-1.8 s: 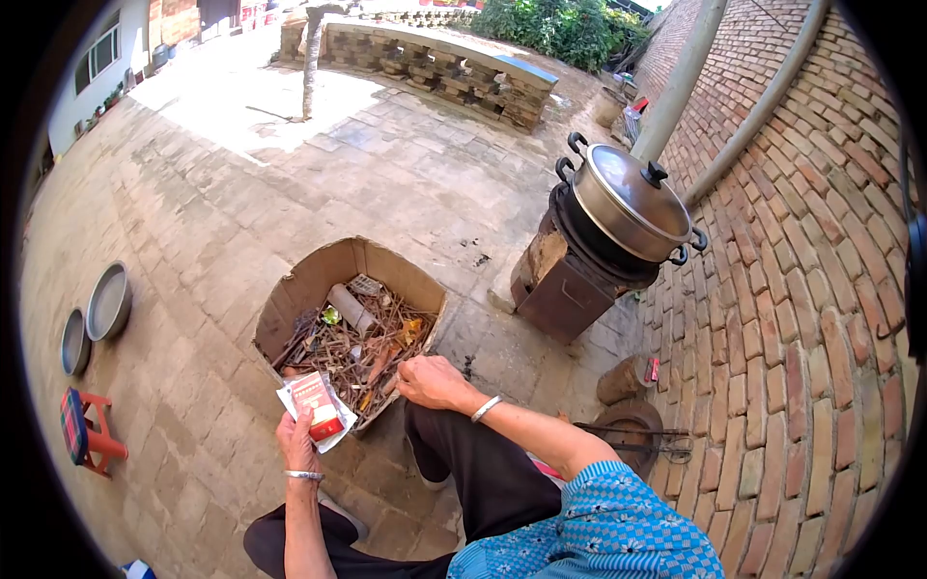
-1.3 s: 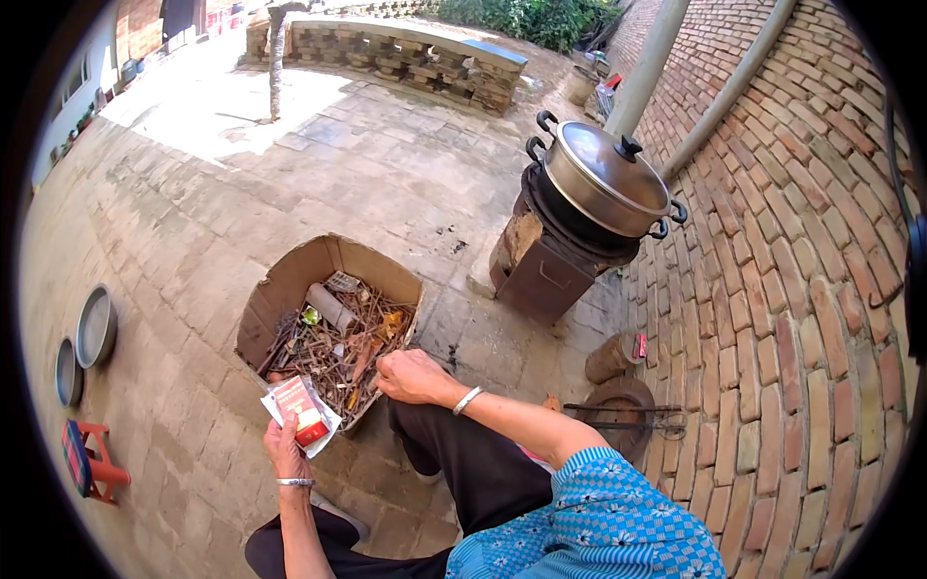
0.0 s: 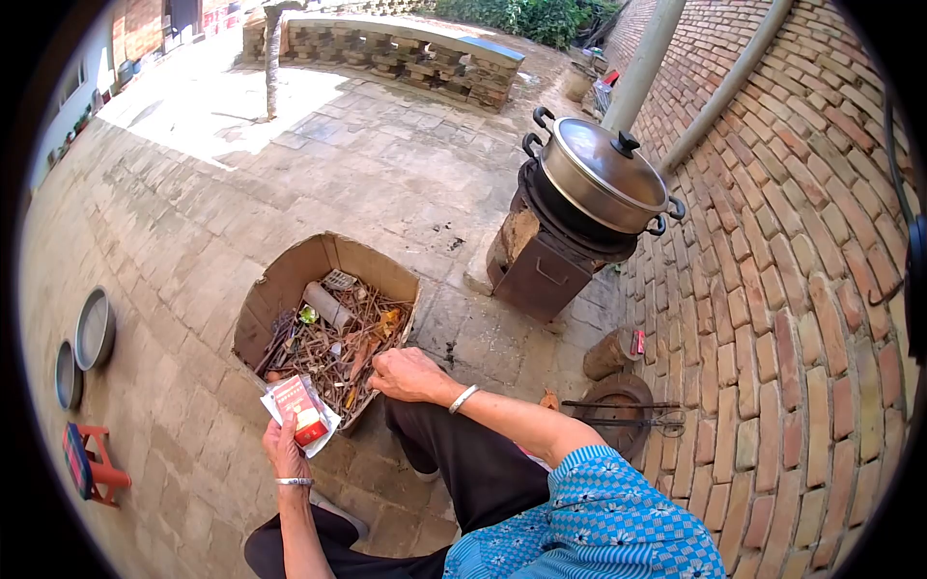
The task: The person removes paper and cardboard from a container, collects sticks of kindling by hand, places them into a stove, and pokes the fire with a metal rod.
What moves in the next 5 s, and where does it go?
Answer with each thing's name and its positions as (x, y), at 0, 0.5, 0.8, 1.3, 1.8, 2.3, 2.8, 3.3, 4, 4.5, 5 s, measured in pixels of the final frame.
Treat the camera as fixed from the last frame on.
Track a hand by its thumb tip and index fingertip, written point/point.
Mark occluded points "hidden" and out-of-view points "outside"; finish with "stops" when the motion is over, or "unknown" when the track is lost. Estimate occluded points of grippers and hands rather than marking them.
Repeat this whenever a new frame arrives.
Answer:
red cardboard pack with white wrappers: (300, 414) (301, 414) (301, 413) (300, 414) (300, 414) (288, 410) (292, 403) (292, 401) (300, 400) (282, 403) (283, 407)
left hand: (292, 410)/(296, 401) (292, 410)/(296, 401) (293, 411)/(296, 402) (291, 412)/(295, 401) (290, 411)/(294, 403) (278, 406)/(284, 397) (280, 405)/(286, 395) (285, 406)/(289, 397) (295, 403)/(295, 392) (278, 407)/(280, 399) (274, 410)/(276, 402)
right hand: (381, 378)/(391, 373) (381, 378)/(395, 373) (379, 378)/(394, 373) (378, 380)/(395, 377) (367, 380)/(379, 375) (314, 398)/(311, 393) (310, 407)/(304, 394) (305, 406)/(298, 395) (312, 400)/(318, 399) (348, 373)/(355, 369) (618, 383)/(621, 376)

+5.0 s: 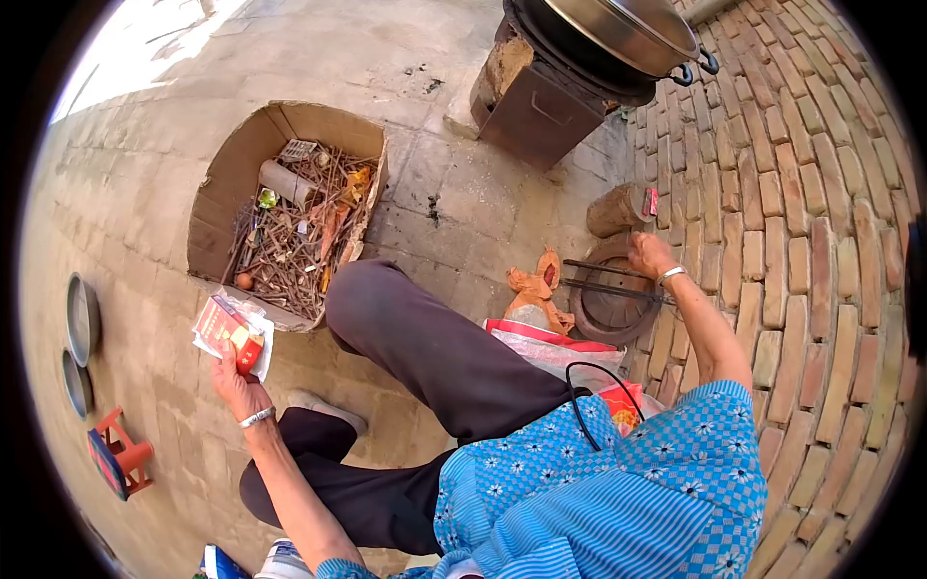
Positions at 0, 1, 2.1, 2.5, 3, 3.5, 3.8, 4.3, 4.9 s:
red cardboard pack with white wrappers: (233, 334) (244, 333) (234, 339) (234, 340) (234, 339) (235, 338) (231, 342) (225, 346) (222, 354)
long metal fire tongs: (616, 289) (621, 291) (641, 219) (632, 210) (624, 241) (592, 238) (597, 225) (559, 225) (493, 296)
dark metal stove door: (540, 120) (540, 120) (540, 120) (538, 118) (536, 133) (527, 134) (527, 134) (524, 143) (498, 179)
right hand: (633, 255)/(636, 246) (676, 312)/(674, 296) (685, 306)/(686, 276) (680, 295)/(681, 265) (675, 308)/(673, 281) (683, 323)/(683, 294) (697, 289)/(692, 255) (676, 290)/(671, 259) (631, 328)/(620, 300)

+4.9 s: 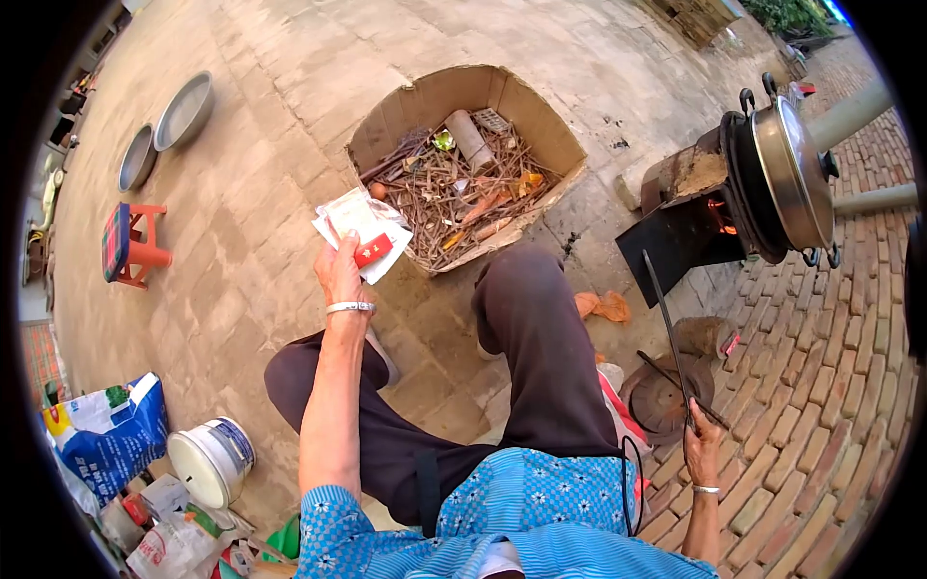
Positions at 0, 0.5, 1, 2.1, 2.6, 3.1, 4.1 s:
red cardboard pack with white wrappers: (362, 233) (391, 234) (370, 218) (410, 199) stops
long metal fire tongs: (671, 336) (670, 318) (617, 269) (702, 387) (710, 392) (722, 298) (705, 285)
left hand: (353, 231)/(356, 223) (376, 229)/(381, 223) (349, 222)/(355, 212) (408, 208)/(396, 207) (409, 215)/(414, 216) (401, 219)/(409, 221) unknown
right hand: (691, 424)/(696, 397) (696, 417)/(699, 405) (687, 400)/(687, 388) (742, 436)/(743, 435) (747, 440)/(748, 441) (739, 373)/(736, 374) (695, 325)/(691, 330)

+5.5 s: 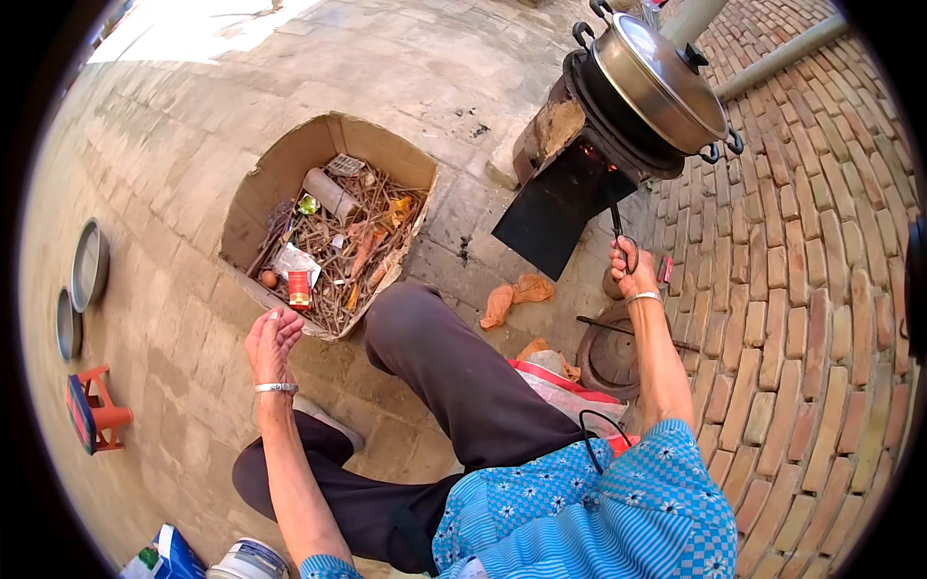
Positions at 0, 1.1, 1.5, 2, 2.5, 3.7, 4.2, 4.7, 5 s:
long metal fire tongs: (613, 206) (642, 306) (632, 308) (617, 306) (499, 275) stops
short thick wooden log: (329, 193) (329, 193) (329, 193) (329, 193) (329, 193) (310, 160) (354, 153) (444, 256) (456, 275)
left hand: (275, 311)/(285, 308) (286, 318)/(293, 316) (288, 323)/(294, 322) (289, 338)/(291, 336) (290, 384)/(275, 357) (282, 392)/(261, 354) (279, 392)/(259, 357) stops
right hand: (622, 234)/(616, 241) (691, 316)/(686, 311) (696, 312)/(693, 303) (659, 317)/(661, 311) (344, 199)/(343, 193) (311, 180)/(312, 157) (349, 169)/(354, 146) (442, 258)/(444, 255) (446, 275)/(455, 273)

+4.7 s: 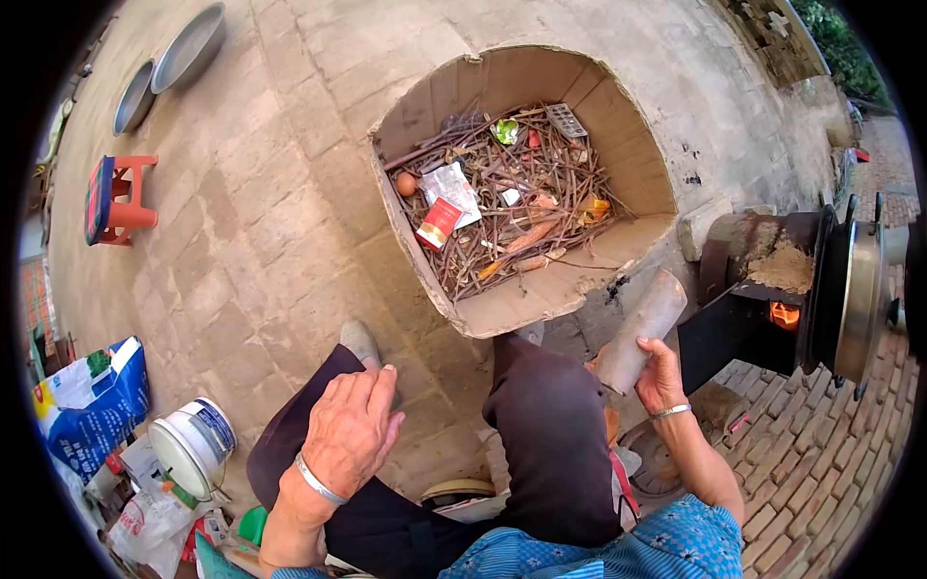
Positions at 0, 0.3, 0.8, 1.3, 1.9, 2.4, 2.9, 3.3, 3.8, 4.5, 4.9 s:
short thick wooden log: (640, 331) (606, 320) (596, 308) (596, 308) (596, 308) (596, 308) (596, 308) hidden hidden hidden hidden
bundle of thin kindling sticks: (582, 179) (582, 179) (582, 179) (582, 179) (573, 170) (580, 171) (602, 142) (616, 130) (645, 183) (596, 197) (594, 199)
left hand: (398, 419)/(394, 369) (395, 422)/(393, 371) (402, 419)/(403, 363) (403, 419)/(407, 361) (410, 416)/(412, 356) (410, 420)/(414, 359) (412, 418)/(413, 368) (396, 365)/(377, 325) (444, 281)/(434, 260) (465, 235)/(474, 174) (427, 214)/(455, 193)
right hand: (644, 340)/(639, 327) (601, 318)/(605, 316) (596, 323)/(610, 324) (568, 188)/(605, 174) (557, 178)/(589, 166) (577, 178)/(597, 173) (596, 153)/(612, 152) (590, 131)/(602, 123) (621, 144)/(626, 147) (571, 161)/(565, 155) (579, 156)/(570, 153)

